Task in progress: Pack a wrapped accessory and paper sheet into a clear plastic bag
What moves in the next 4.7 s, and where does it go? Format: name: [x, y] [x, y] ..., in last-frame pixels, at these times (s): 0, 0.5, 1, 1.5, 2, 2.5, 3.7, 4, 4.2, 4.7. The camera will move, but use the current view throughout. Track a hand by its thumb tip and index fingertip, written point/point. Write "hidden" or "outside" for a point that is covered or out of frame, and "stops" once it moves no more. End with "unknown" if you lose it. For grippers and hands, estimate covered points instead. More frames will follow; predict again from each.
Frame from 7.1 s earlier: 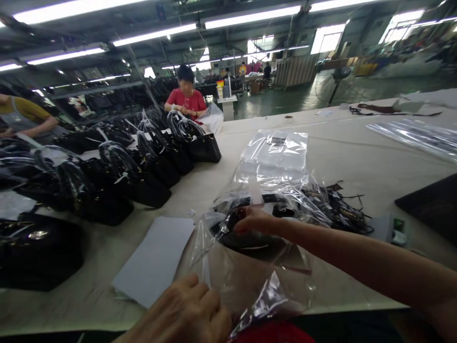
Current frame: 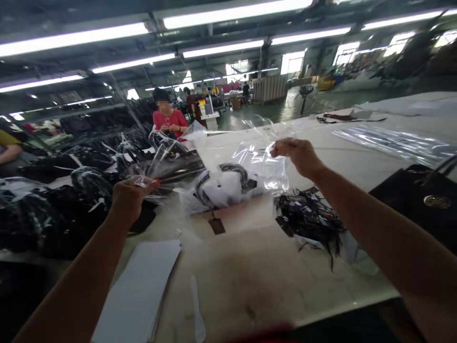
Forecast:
white paper sheet: [227, 179] [235, 227] [238, 221] [235, 221] [237, 219] [237, 219] [231, 218] [234, 220] stops
clear plastic bag with printed text: [221, 186] [240, 254] [242, 241] [238, 243] [238, 239] [239, 232] [237, 230] [240, 231] [245, 233] [245, 239]
wrapped brown handbag: [225, 202] [243, 257] [242, 246] [241, 244] [241, 242] [239, 237] [233, 241] [234, 241] [238, 243] [244, 246]
right hand: [276, 145]/[277, 151] [293, 270]/[294, 275] [301, 255]/[302, 257] [265, 316]/[265, 287] [236, 334]/[248, 301] [260, 284]/[256, 288] [369, 245]/[368, 248] [372, 241]/[374, 250] [385, 256]/[383, 261] [371, 278]/[374, 282]

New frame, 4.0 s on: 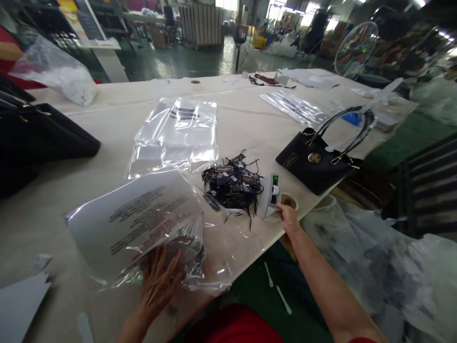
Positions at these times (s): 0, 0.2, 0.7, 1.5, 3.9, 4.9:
white paper sheet: [132, 221] [138, 220] [145, 217] [151, 212] hidden [159, 210]
clear plastic bag with printed text: [144, 232] [152, 233] [159, 235] [164, 228] hidden [172, 225]
wrapped brown handbag: [151, 238] [159, 238] [156, 243] [152, 247] [160, 246] [160, 246]
right hand: [276, 199]/[277, 205] [282, 211]/[281, 214] [272, 232]/[274, 232] unknown

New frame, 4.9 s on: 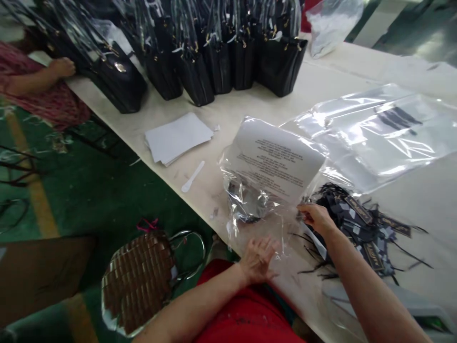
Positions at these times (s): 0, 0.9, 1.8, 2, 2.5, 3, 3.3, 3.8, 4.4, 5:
white paper sheet: [275, 162] [272, 159] [270, 157] [271, 156] [263, 155] [262, 155] [263, 153] [264, 155] stops
clear plastic bag with printed text: [268, 179] [265, 172] [263, 174] [263, 171] [256, 171] [256, 170] [257, 168] [256, 172] [258, 168] [259, 169]
left hand: [277, 273]/[278, 243] [246, 212]/[248, 213] [243, 184]/[240, 186] [242, 184]/[239, 186] [244, 180]/[239, 181] [243, 180]/[239, 180] [243, 180]/[240, 179] [242, 175]/[238, 181] [239, 180]/[238, 183] [239, 179]/[238, 182]
right hand: [298, 207]/[301, 207] [289, 214]/[279, 201] [284, 202]/[285, 203] [286, 201]/[286, 203] [406, 303]/[404, 302] [379, 316]/[369, 320] [386, 329]/[376, 333] [324, 316]/[322, 325] [256, 184]/[254, 185] [264, 181]/[264, 182]

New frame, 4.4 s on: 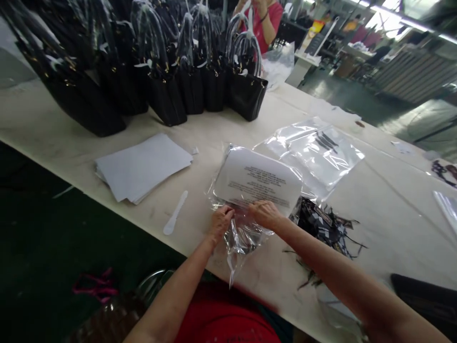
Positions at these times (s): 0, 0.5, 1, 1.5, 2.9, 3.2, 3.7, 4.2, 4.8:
left hand: [233, 210]/[233, 214] [233, 209]/[233, 212] [228, 221]/[229, 220] [231, 238]/[229, 246] [230, 249]/[241, 244] [230, 249]/[238, 243] [222, 254]/[230, 244] stops
right hand: [252, 213]/[250, 214] [261, 210]/[260, 210] [237, 255]/[238, 241] [234, 257]/[232, 241] [369, 336]/[362, 335] [343, 331]/[333, 329] [238, 243]/[235, 248] [223, 225]/[233, 230] [251, 266]/[243, 255]

